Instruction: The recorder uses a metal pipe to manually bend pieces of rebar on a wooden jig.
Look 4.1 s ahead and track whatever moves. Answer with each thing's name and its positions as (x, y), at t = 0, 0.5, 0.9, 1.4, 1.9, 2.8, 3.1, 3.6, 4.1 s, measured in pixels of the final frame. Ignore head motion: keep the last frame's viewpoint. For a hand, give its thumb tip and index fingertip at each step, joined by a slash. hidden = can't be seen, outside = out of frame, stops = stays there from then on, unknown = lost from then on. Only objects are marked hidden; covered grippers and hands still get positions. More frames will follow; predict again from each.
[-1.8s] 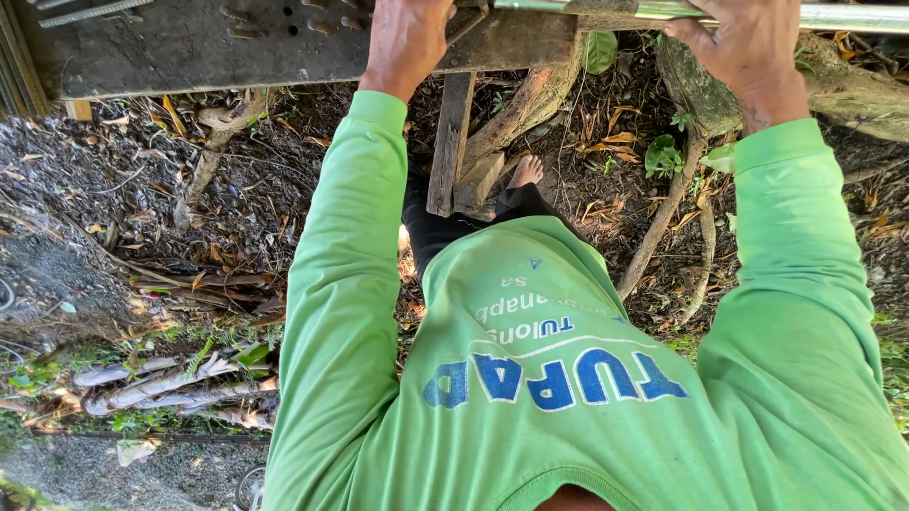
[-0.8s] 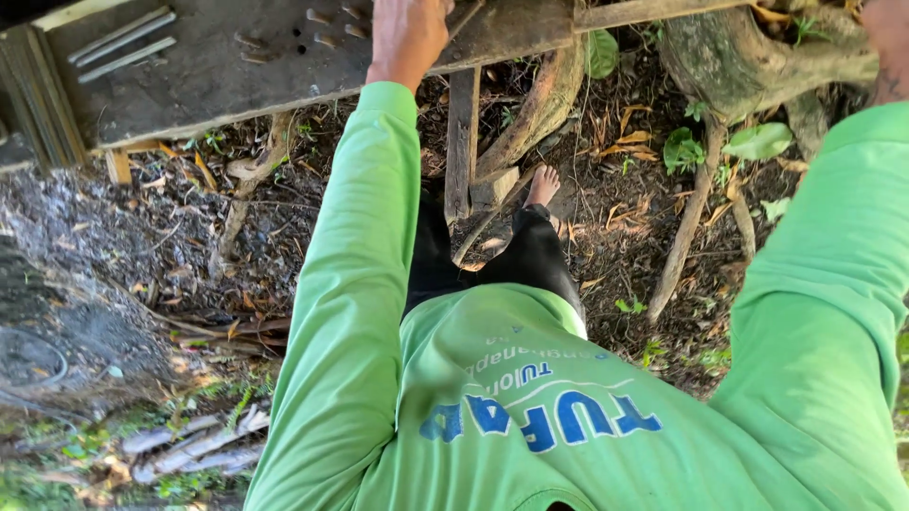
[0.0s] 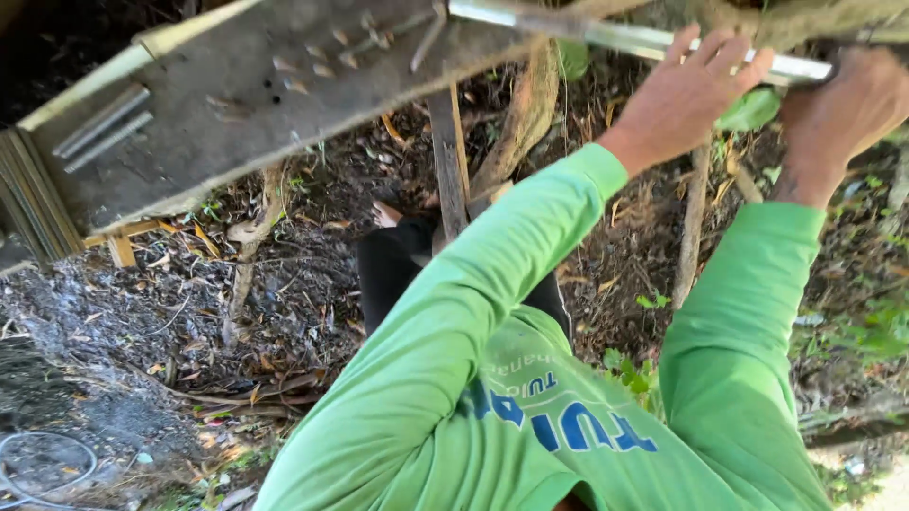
shiny metal pipe: (653, 44) (636, 68) (634, 62) (630, 70) (703, 106) (649, 94) (638, 96) (638, 88) (635, 89)
left hand: (715, 80)/(762, 44) (739, 74)/(724, 70) (744, 77)/(725, 71) (740, 74)/(734, 67) unknown
right hand: (829, 91)/(824, 86) (805, 103)/(804, 108) (810, 103)/(812, 107) (782, 117)/(788, 113) (804, 183)/(800, 178) (780, 180)/(782, 187) (761, 186)/(770, 195) (749, 189)/(757, 202) (734, 191)/(748, 205)

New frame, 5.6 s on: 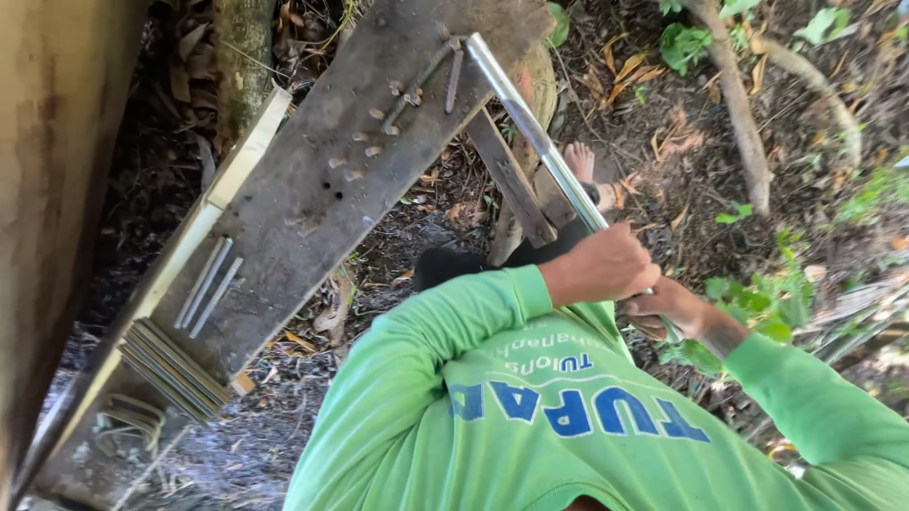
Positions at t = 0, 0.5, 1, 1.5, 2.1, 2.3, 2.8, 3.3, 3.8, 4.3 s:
shiny metal pipe: (568, 185) (570, 178) (562, 192) (557, 187) (560, 179) (567, 179) (571, 176) (589, 148) (667, 58) (664, 34)
short rebar piece: (428, 71) (428, 71) (428, 71) (428, 71) (428, 71) (428, 71) (428, 71) (449, 54) (388, 123) (358, 185)
left hand: (642, 276)/(627, 275) (619, 304)/(609, 300) (627, 284)/(617, 283) (610, 284)/(602, 281) (608, 291)/(597, 289) (609, 299)/(597, 296) (613, 272)/(603, 271) (449, 69)/(445, 39) (455, 83)/(437, 71) (370, 173)/(376, 180)
right hand: (631, 308)/(634, 313) (596, 332)/(592, 327) (611, 312)/(616, 318) (601, 314)/(607, 322) (595, 322)/(597, 330) (596, 326)/(606, 340) (597, 304)/(601, 313) (642, 288)/(651, 293) (690, 226)/(696, 232) (700, 191)/(711, 196)

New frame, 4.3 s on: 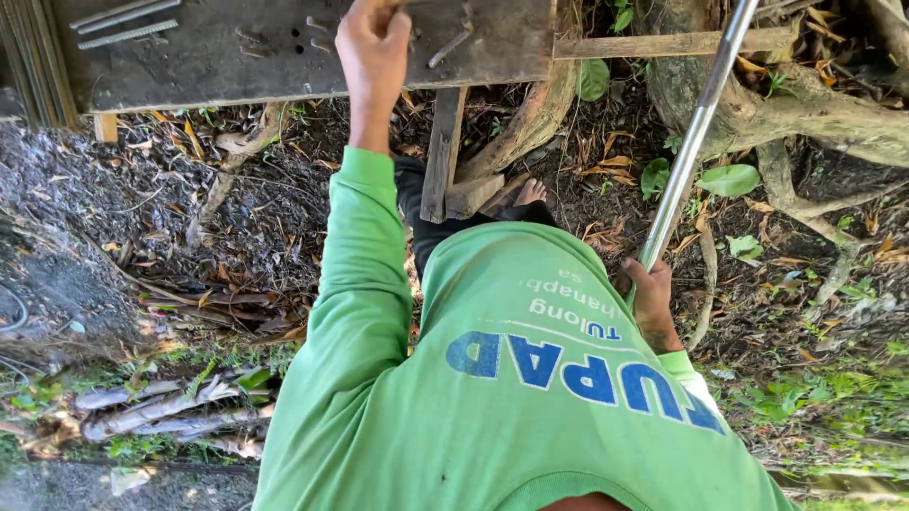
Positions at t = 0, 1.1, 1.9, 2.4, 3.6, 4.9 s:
shiny metal pipe: (699, 128) (578, 93) (373, 41) (392, 26) (373, 22) (722, 86)
short rebar piece: (386, 7) (459, 16) outside outside outside outside
left hand: (409, 7)/(408, 20) (443, 62)/(430, 46) (365, 159)/(345, 143) (383, 152)/(365, 139) (385, 150)/(367, 137) (462, 3)/outside
right hand: (624, 262)/(627, 271) (582, 235)/(591, 239) (506, 5)/outside (508, 2)/outside (513, 0)/outside (752, 114)/(775, 130)

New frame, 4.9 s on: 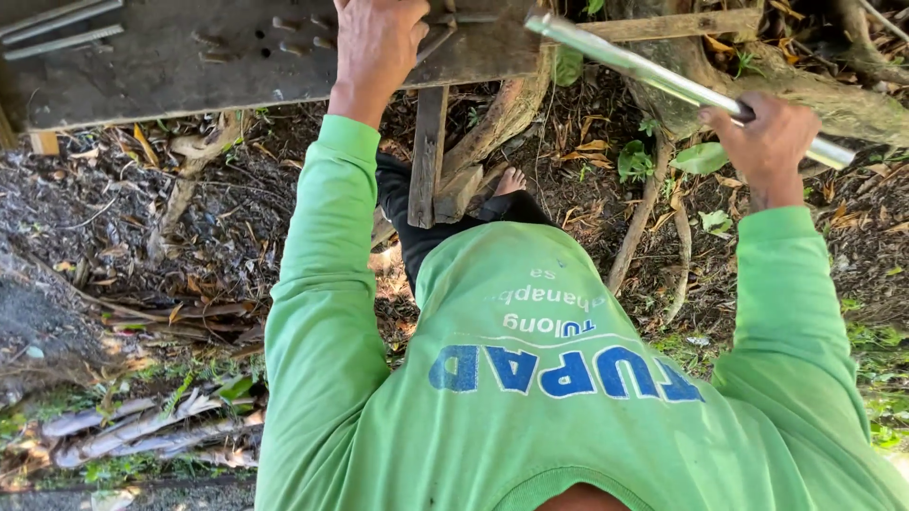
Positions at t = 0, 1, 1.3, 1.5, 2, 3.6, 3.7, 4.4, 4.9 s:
shiny metal pipe: (685, 89) (669, 32) (644, 24) (648, 23) (653, 53) hidden hidden (441, 138) (432, 156)
short rebar piece: (454, 18) (442, 19) (441, 17) (441, 15) (443, 17) outside stops
right hand: (715, 116)/(737, 130) (712, 67)/(753, 51) (677, 54)/(718, 38) (676, 59)/(722, 40) (666, 84)/(705, 77) unknown

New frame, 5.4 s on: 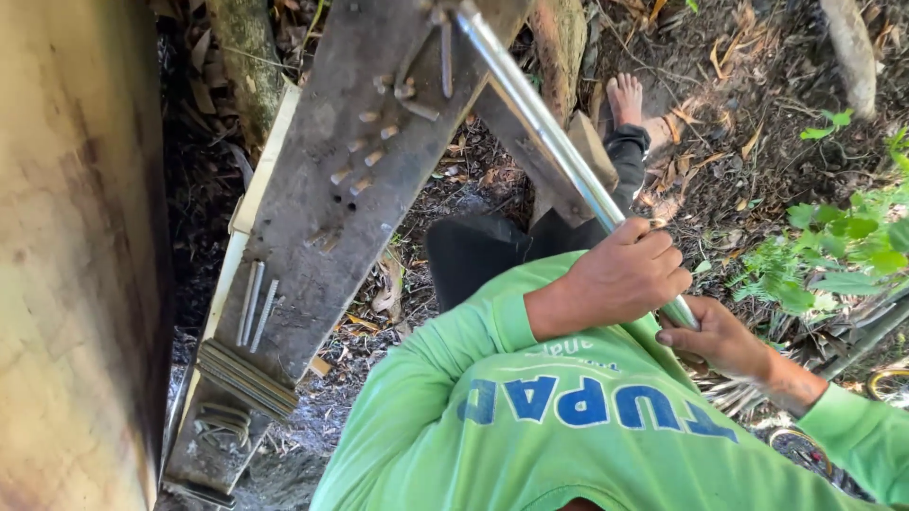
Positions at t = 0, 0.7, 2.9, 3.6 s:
shiny metal pipe: (579, 170) (585, 158) (392, 269) (383, 268)
short rebar piece: (415, 51) (415, 51) (334, 188) (322, 191)
left hand: (670, 279)/(656, 284) (645, 296)/(638, 294) (422, 306)/(390, 295) (425, 304)/(397, 293)
right hand: (663, 340)/(675, 340) (619, 339)/(629, 337) (333, 160)/(330, 158) (348, 193)/(340, 176)

